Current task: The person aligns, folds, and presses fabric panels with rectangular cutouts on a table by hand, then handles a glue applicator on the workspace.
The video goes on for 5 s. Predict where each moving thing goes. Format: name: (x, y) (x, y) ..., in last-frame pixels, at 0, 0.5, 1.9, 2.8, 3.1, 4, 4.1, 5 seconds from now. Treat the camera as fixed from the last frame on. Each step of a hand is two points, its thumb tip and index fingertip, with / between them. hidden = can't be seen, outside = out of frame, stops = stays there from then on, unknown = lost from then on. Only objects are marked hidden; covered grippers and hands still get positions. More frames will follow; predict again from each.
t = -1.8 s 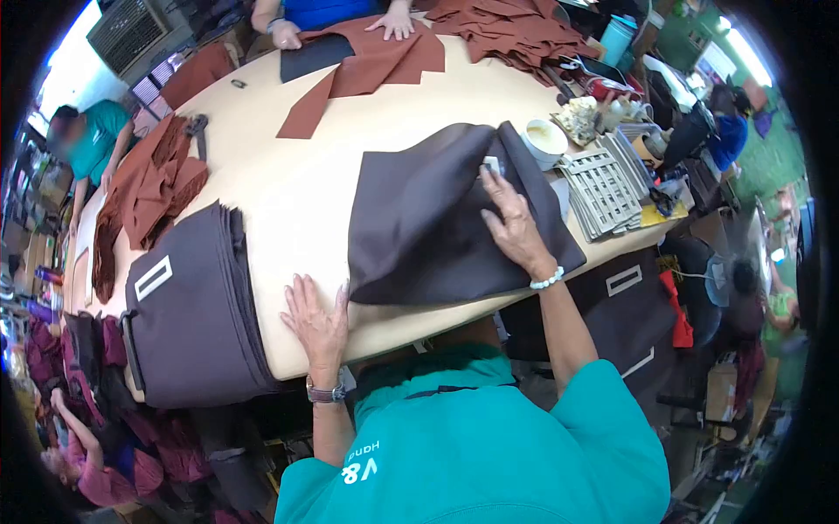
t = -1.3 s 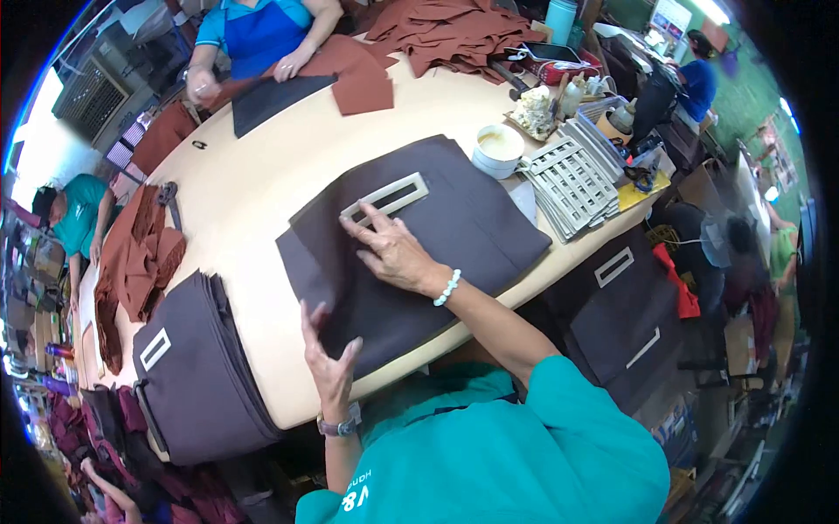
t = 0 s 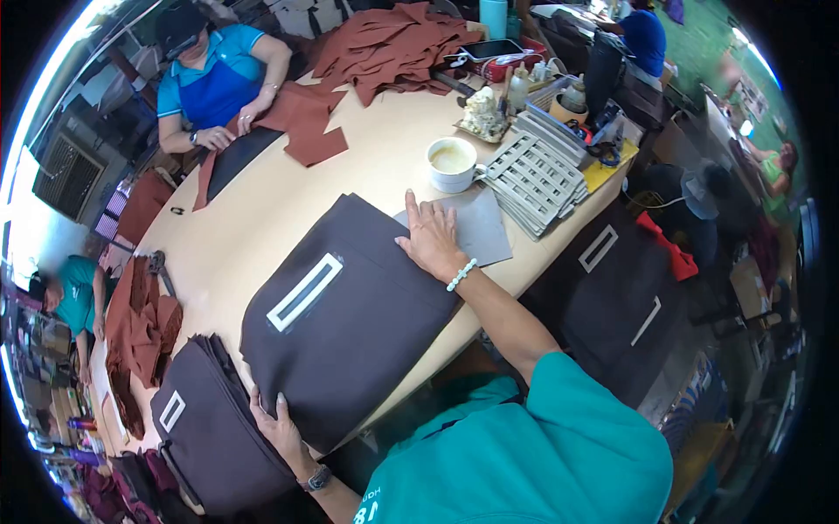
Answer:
stack of dark fabric panels with rectangular cutouts: (346, 314) (338, 330) (644, 329) (645, 301) (640, 289) stops
glue-encrusted holder with brush: (482, 115) (482, 115) (482, 115) (482, 115) (482, 115) (481, 120) (482, 119) (301, 252)
left hand: (280, 395)/(262, 384) (277, 402)/(247, 383) (571, 361)/(568, 333) (599, 340)/(587, 342) (599, 350)/(594, 356) (419, 284)/(418, 275) (405, 265)/(402, 256) (322, 275)/(275, 253)
right hand: (403, 237)/(411, 192) (389, 258)/(393, 213) (689, 309)/(702, 281) (675, 251)/(692, 234) (663, 275)/(684, 263) (481, 94)/(502, 69) (485, 93)/(504, 70) (301, 255)/(273, 187)

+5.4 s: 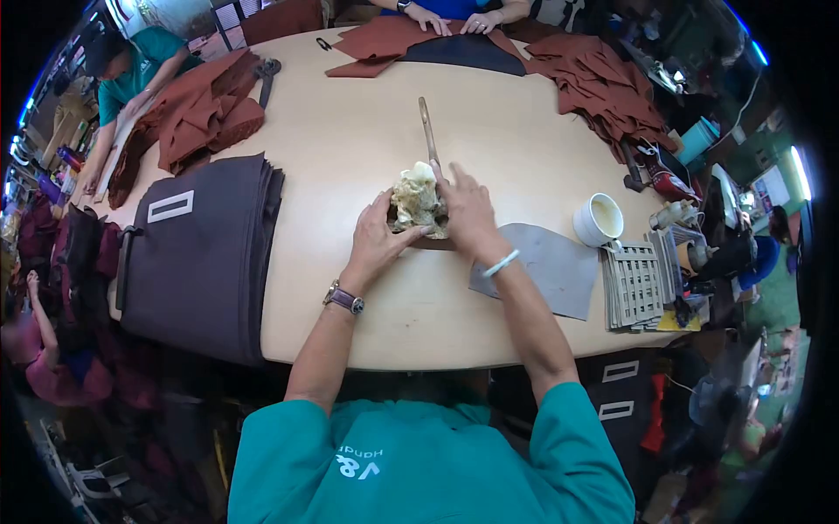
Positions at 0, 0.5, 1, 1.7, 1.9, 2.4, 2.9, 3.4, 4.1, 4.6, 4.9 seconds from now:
right hand: (450, 201)/(448, 156) (454, 223)/(444, 180) (454, 244)/(441, 212) (445, 232)/(417, 188) (442, 240)/(418, 198) (451, 252)/(428, 213) (455, 226)/(448, 204) (444, 232)/(448, 211) (404, 228)/(394, 186) (444, 238)/(443, 196) (417, 241)/(412, 190)

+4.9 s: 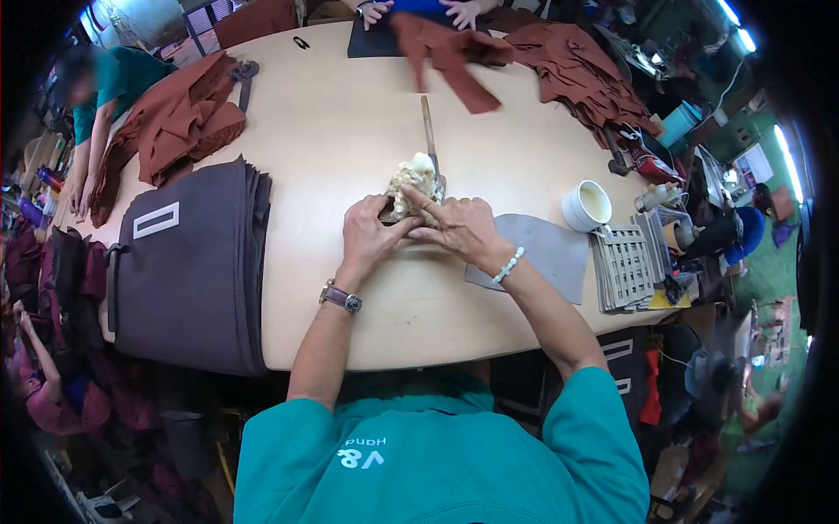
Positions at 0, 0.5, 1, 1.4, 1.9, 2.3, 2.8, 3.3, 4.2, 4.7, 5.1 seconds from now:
glue-encrusted holder with brush: (414, 191) (414, 195) (414, 192) (416, 191) (414, 189) (415, 190) (463, 160) (629, 169) (620, 190) stops
left hand: (415, 221)/(391, 208) (412, 221)/(394, 207) (414, 220)/(394, 203) (412, 216)/(393, 203) (415, 216)/(393, 203) (415, 216)/(392, 201) (425, 224)/(383, 179) (420, 226)/(395, 189) (265, 244)/(258, 239) (232, 261)/(224, 259) (227, 260)/(223, 258)
right hand: (413, 239)/(404, 188) (435, 252)/(428, 201) (420, 238)/(412, 183) (445, 242)/(444, 194) (478, 179)/(437, 185) (451, 170)/(438, 170) (471, 146)/(512, 107) (630, 156)/(661, 140) (456, 311)/(476, 275) (457, 309)/(469, 280) (467, 312)/(478, 284)

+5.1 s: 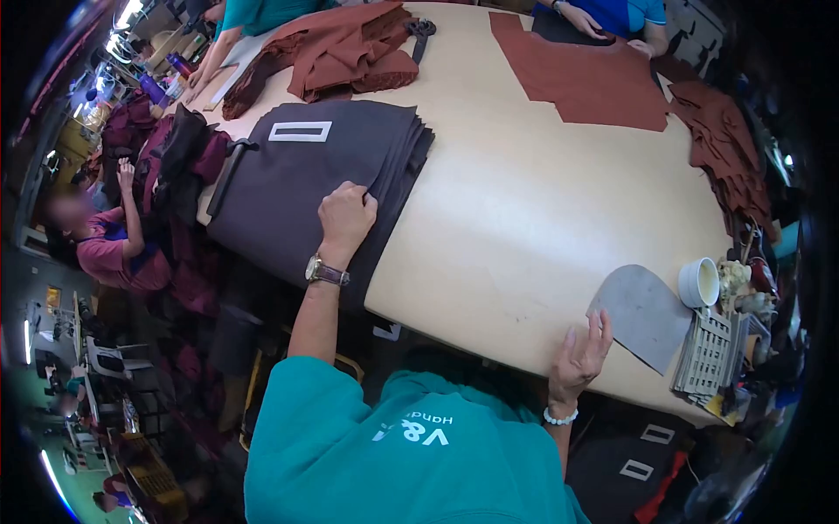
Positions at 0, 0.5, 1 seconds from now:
dark fabric panel with rectangular cutout: (304, 190) (289, 188) (379, 215)
left hand: (368, 192)/(363, 190) (342, 185)/(346, 187) (481, 274)/(482, 275)
right hand: (573, 333)/(594, 312) (577, 332)/(595, 311) (555, 329)/(591, 303)

